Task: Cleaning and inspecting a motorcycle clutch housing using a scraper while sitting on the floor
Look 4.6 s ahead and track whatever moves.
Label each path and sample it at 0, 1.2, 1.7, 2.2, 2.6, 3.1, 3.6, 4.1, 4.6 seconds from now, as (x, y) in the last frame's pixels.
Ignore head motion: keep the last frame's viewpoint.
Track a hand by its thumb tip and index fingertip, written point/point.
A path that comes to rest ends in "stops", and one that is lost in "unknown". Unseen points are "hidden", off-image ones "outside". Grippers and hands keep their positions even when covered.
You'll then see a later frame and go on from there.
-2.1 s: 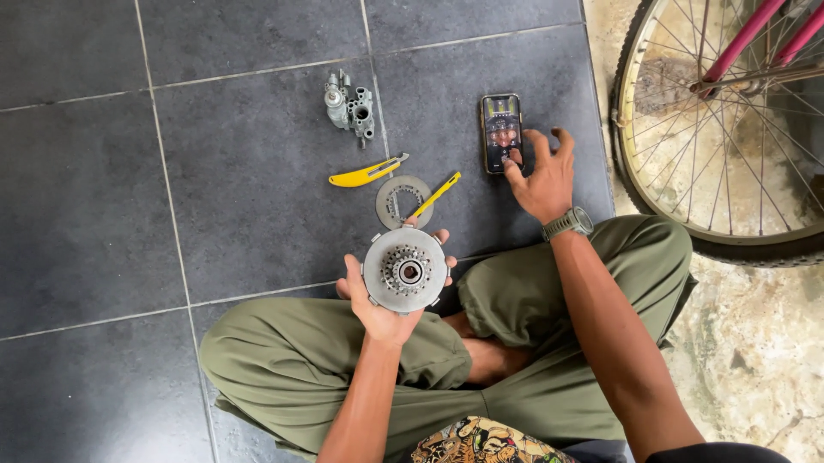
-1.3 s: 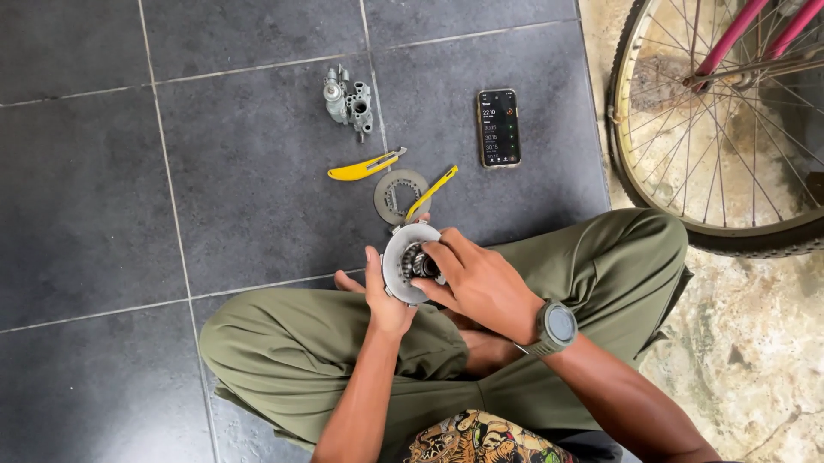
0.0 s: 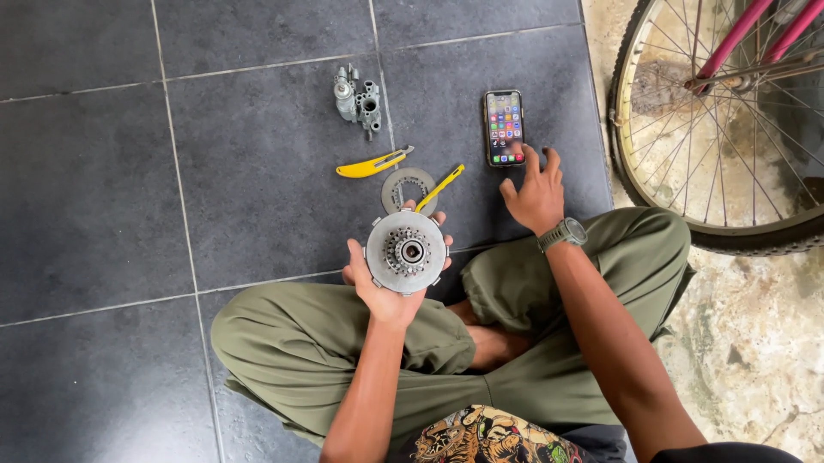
right hand: (510, 182)/(527, 147) (488, 160)/(529, 120) (490, 161)/(528, 120) (486, 146)/(520, 108) (498, 142)/(541, 110) (511, 124)/(533, 95) (489, 125)/(518, 83) (586, 109)/(593, 87) (425, 281)/(405, 245)

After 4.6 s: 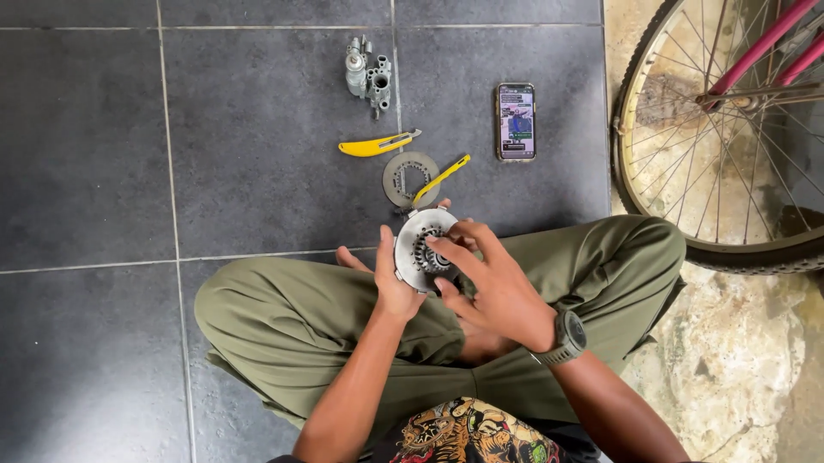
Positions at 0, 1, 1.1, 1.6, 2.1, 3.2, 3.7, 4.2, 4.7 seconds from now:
round metal clutch housing with gear: (429, 251) (421, 240) (419, 238) (423, 255) (426, 289) (474, 314) (435, 244) (427, 248) (442, 236)
left hand: (383, 235)/(437, 200) (367, 221)/(430, 194) (361, 221)/(427, 193) (376, 233)/(432, 206) (386, 269)/(437, 238) (440, 293)/(486, 258) (406, 229)/(446, 207) (382, 230)/(430, 206) (393, 219)/(445, 191)
right hand: (445, 277)/(430, 239) (513, 124)/(551, 89) (518, 125)/(558, 94) (441, 277)/(425, 246) (437, 311)/(432, 268) (480, 337)/(501, 300) (444, 260)/(456, 230) (474, 258)/(476, 223) (505, 216)/(518, 205)

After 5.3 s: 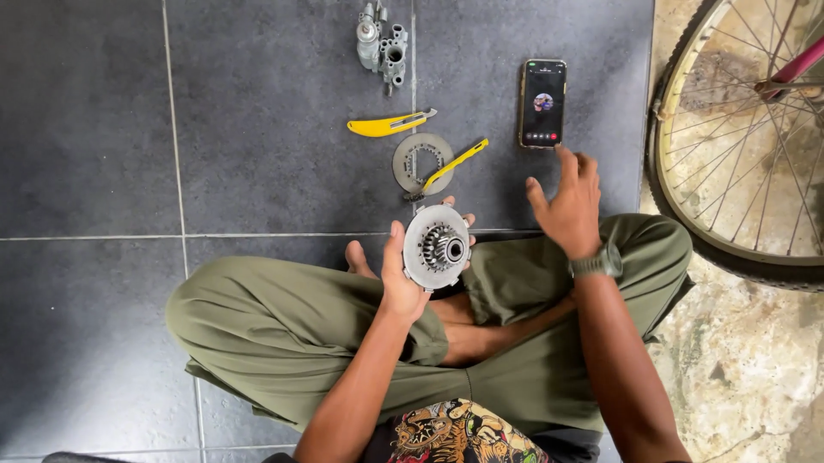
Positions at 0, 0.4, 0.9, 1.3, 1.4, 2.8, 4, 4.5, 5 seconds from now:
round metal clutch housing with gear: (436, 247) (432, 244) (430, 247) (438, 259) (441, 263) (450, 206) (443, 216) (489, 257) (385, 154)
left hand: (390, 221)/(446, 197) (383, 221)/(441, 196) (379, 222)/(438, 197) (401, 234)/(451, 215) (407, 238)/(454, 217) (414, 190)/(458, 171) (408, 197)/(450, 186) (411, 187)/(454, 174) (346, 136)/(380, 118)
right hand: (529, 185)/(553, 150) (523, 169)/(547, 132) (535, 169)/(560, 131) (460, 287)/(450, 245) (458, 289)/(442, 254) (473, 236)/(464, 191) (460, 244)/(459, 214) (543, 286)/(525, 276) (412, 186)/(409, 141)

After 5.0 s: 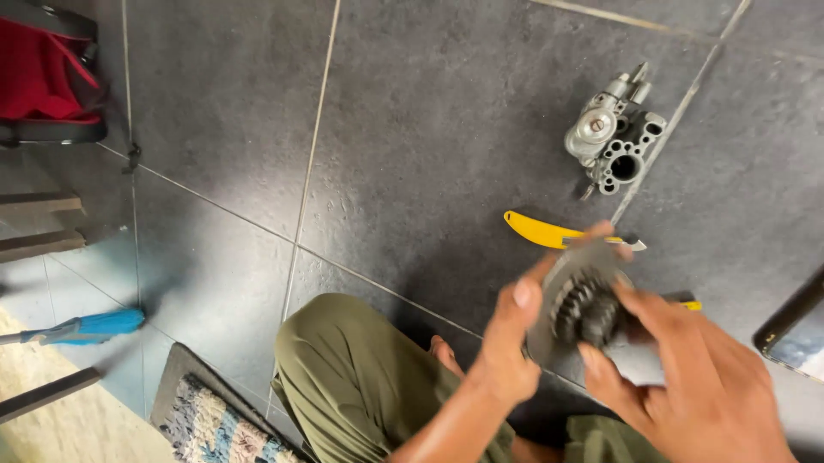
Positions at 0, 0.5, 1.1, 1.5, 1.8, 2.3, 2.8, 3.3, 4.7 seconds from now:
round metal clutch housing with gear: (579, 304) (552, 262) (548, 258) (547, 258) (547, 264) (539, 262) stops
left hand: (531, 286)/(609, 234) (538, 240)/(591, 205) (538, 240)/(584, 209) (536, 243)/(581, 212) (537, 244)/(582, 217) (531, 246)/(576, 213) stops
right hand: (593, 354)/(634, 296) (555, 313)/(590, 261) (543, 310)/(572, 264) (533, 308)/(570, 271) (531, 313)/(578, 264) (526, 306)/(563, 264) stops

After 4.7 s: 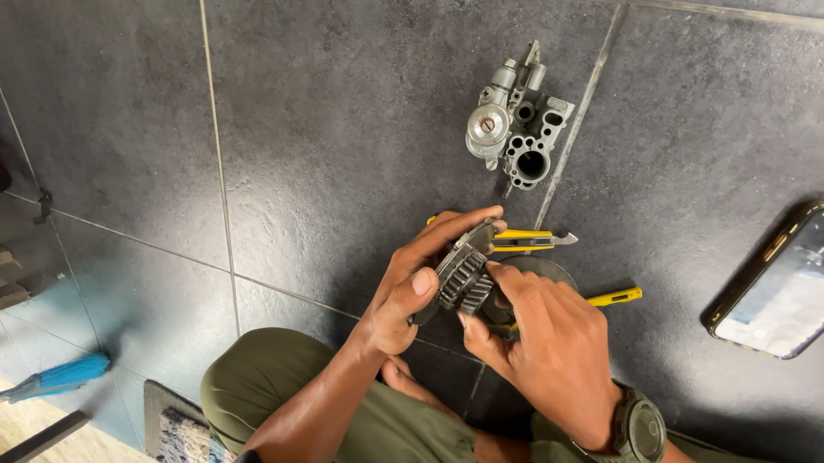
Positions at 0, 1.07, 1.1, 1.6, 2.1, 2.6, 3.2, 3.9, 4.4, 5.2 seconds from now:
round metal clutch housing with gear: (462, 274) (466, 277) (466, 277) (468, 270) (459, 314) (440, 444) outside outside outside (499, 364)
left hand: (434, 284)/(495, 216) (436, 287)/(502, 219) (436, 286)/(502, 219) (437, 275)/(504, 210) (409, 300)/(503, 237) (377, 424)/(486, 390) (410, 433)/(515, 439) (408, 462)/(519, 459) (415, 458)/(532, 461) (427, 321)/(539, 299)
right hand: (468, 315)/(492, 267) (470, 315)/(496, 269) (470, 315)/(496, 269) (474, 307)/(499, 262) (472, 343)/(498, 308) outside outside outside outside (502, 388)/(548, 359)

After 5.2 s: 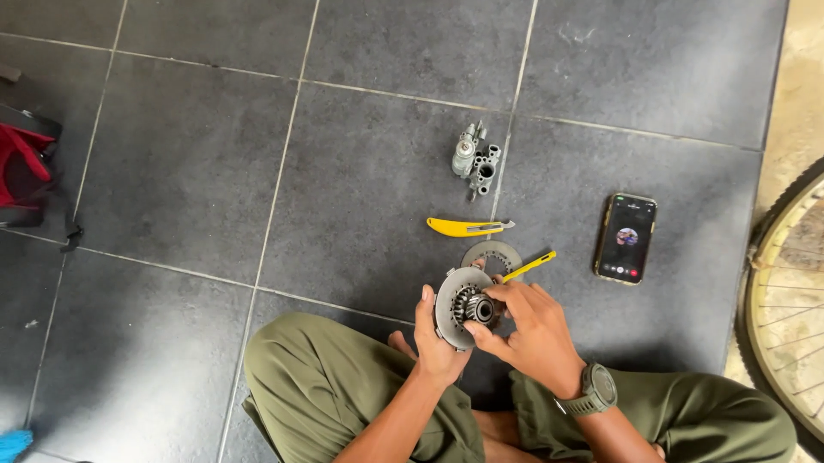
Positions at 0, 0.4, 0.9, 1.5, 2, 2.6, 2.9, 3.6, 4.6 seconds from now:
round metal clutch housing with gear: (467, 307) (470, 302) (472, 301) (466, 298) (482, 304) (486, 310) (486, 311) (489, 313) (494, 311)
left hand: (428, 288)/(480, 267) (433, 285)/(480, 263) (435, 284)/(481, 261) (426, 285)/(473, 259) (452, 287)/(495, 268) (459, 289)/(501, 274) (457, 289)/(501, 275) (458, 291)/(504, 276) (475, 295)/(513, 275)
right hand: (471, 328)/(490, 295) (476, 325)/(485, 284) (479, 323)/(490, 288) (489, 336)/(500, 291) (503, 337)/(505, 289) (501, 339)/(506, 297) (498, 343)/(508, 300) (493, 334)/(516, 309) (497, 337)/(521, 305)

